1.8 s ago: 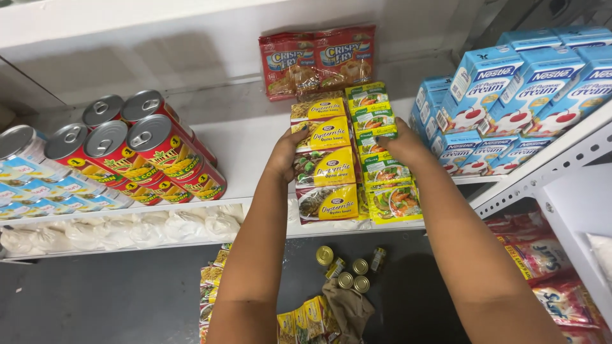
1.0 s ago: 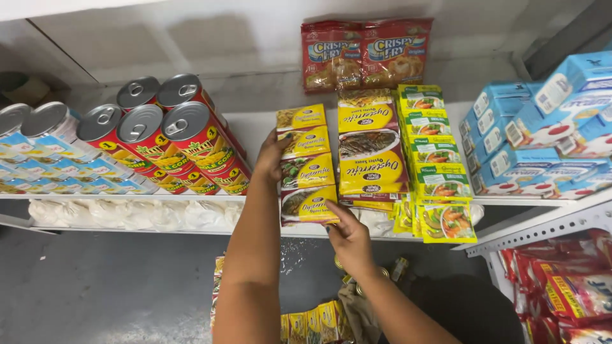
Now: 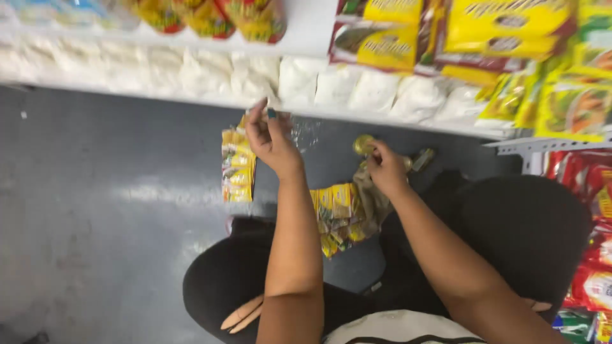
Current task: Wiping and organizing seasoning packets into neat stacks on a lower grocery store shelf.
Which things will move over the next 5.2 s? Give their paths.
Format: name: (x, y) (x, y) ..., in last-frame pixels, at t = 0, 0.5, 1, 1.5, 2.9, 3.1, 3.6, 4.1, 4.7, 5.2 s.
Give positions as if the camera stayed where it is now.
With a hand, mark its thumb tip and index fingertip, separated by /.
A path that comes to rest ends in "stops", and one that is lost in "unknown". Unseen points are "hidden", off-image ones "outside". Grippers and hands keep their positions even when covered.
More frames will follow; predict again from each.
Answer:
folded bundle of yellow oyster sauce sachets: (333, 203) (303, 201) (304, 201) (303, 145) (307, 146) (338, 139) (308, 190) (255, 164) (265, 185) (268, 187)
beige wiping cloth: (373, 199) (358, 193) (357, 189) (324, 154) (376, 203) (408, 187) (310, 113) (294, 225) (217, 180) (237, 78)
left hand: (271, 115)/(263, 103) (330, 208)/(326, 197) (336, 201)/(333, 181) (290, 150)/(304, 144) (215, 142)/(240, 102) (244, 142)/(258, 121) (271, 152)/(307, 133) (215, 155)/(246, 122) (242, 151)/(259, 120) (231, 170)/(255, 115)
right hand: (368, 159)/(367, 147) (353, 201)/(358, 197) (344, 197)/(344, 193) (331, 159)/(326, 150) (410, 152)/(399, 118) (408, 167)/(406, 117) (281, 142)/(272, 83) (304, 235)/(273, 200) (243, 225)/(198, 211) (227, 165)/(208, 99)

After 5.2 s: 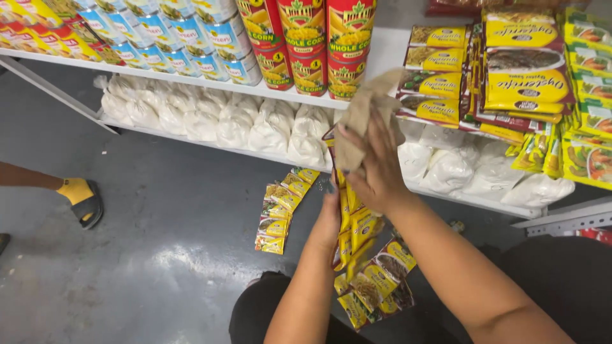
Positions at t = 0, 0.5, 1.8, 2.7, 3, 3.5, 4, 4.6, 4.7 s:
folded bundle of yellow oyster sauce sachets: (354, 210) (337, 193) (432, 86) (441, 66) (439, 62) (476, 51) (596, 52) (565, 39) (546, 47)
beige wiping cloth: (368, 119) (432, 206) (440, 194) (424, 163) (434, 151) (488, 161) (601, 182) (561, 182) (562, 177)
left hand: (332, 190)/(345, 160) (305, 182)/(336, 154) (425, 79)/(410, 59) (425, 68)/(408, 82) (416, 64)/(408, 76) (424, 19)/(458, 12) outside outside (514, 9)/outside
right hand: (344, 176)/(344, 131) (429, 190)/(427, 160) (457, 156)/(455, 134) (456, 113)/(429, 123) (464, 88)/(438, 95) (495, 115)/(481, 108) outside/(611, 117) (602, 131)/(573, 128) (598, 124)/(566, 116)

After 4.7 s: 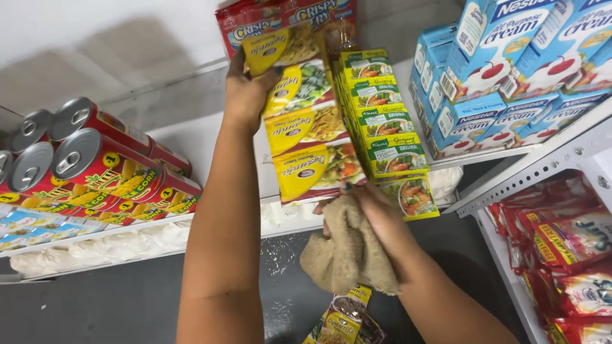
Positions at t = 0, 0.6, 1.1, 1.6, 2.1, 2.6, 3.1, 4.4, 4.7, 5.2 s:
folded bundle of yellow oyster sauce sachets: (301, 113) (309, 113) (312, 107) (305, 104) stops
yellow oyster sauce sachet strip: hidden hidden (210, 270) (210, 270) (210, 270) (194, 272) (192, 271) outside (188, 309) (202, 260)
beige wiping cloth: (346, 250) (338, 241) (349, 233) (338, 309) (340, 302) (333, 307) (301, 276) (247, 255) (290, 301) (199, 277)
left hand: (276, 73)/(249, 42) (280, 75)/(268, 57) (286, 92)/(264, 71) (198, 289)/(187, 286) (280, 297)/(271, 299) (223, 273)/(217, 287) (235, 268)/(237, 270) (241, 322)/(250, 298) (198, 299)/(211, 273) (204, 263)/(221, 248)
right hand: (356, 185)/(335, 180) (332, 194)/(349, 151) (340, 189)/(378, 136) (321, 292)/(307, 284) (326, 292)/(324, 280) (328, 297)/(327, 286) (301, 267)/(301, 257) (283, 254)/(265, 257) (291, 252)/(273, 243) (228, 318)/(224, 296)

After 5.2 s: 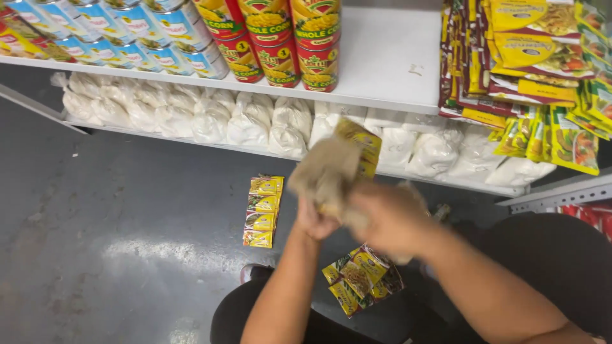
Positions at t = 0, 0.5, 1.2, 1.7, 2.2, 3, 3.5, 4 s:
folded bundle of yellow oyster sauce sachets: (531, 33) (531, 33) (531, 33) (531, 33) (531, 33) (566, 15) (539, 26) (574, 7)
yellow oyster sauce sachet strip: (354, 158) (354, 210) (398, 133) (409, 65) (434, 57) (457, 46) (450, 42) (458, 25)
beige wiping cloth: (330, 177) (364, 118) (445, 271) (426, 173) (413, 152) (525, 138) (517, 150) (554, 148)
left hand: (313, 170)/(321, 164) (340, 193)/(379, 192) (397, 107)/(354, 83) (398, 42)/(389, 23) (434, 44)/(436, 23) (467, 107)/(451, 38) (454, 100)/(447, 41) (465, 98)/(463, 29)
right hand: (355, 226)/(350, 205) (380, 137)/(388, 99) (418, 228)/(437, 186) (431, 113)/(436, 95) (426, 86)/(449, 76) (537, 86)/(597, 48) (526, 112)/(571, 61) (574, 97)/(587, 43)

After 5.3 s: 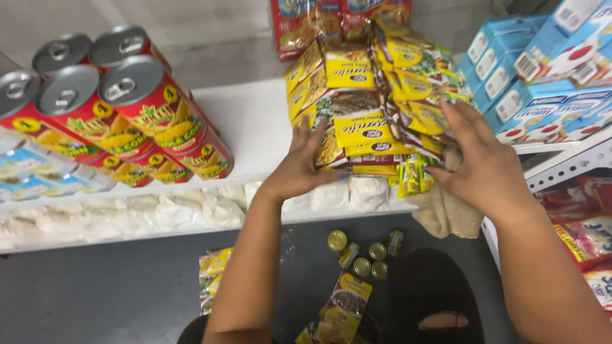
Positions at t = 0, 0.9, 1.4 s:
folded bundle of yellow oyster sauce sachets: (418, 88) (430, 81) (428, 91)
yellow oyster sauce sachet strip: (311, 105) (314, 99) (321, 117)
beige wiping cloth: (446, 210) (445, 207) (350, 228)
left hand: (337, 159)/(318, 115) (269, 71)/(272, 69) (314, 52)/(312, 54)
right hand: (430, 174)/(441, 105) (432, 170)/(459, 109) (326, 196)/(344, 155)

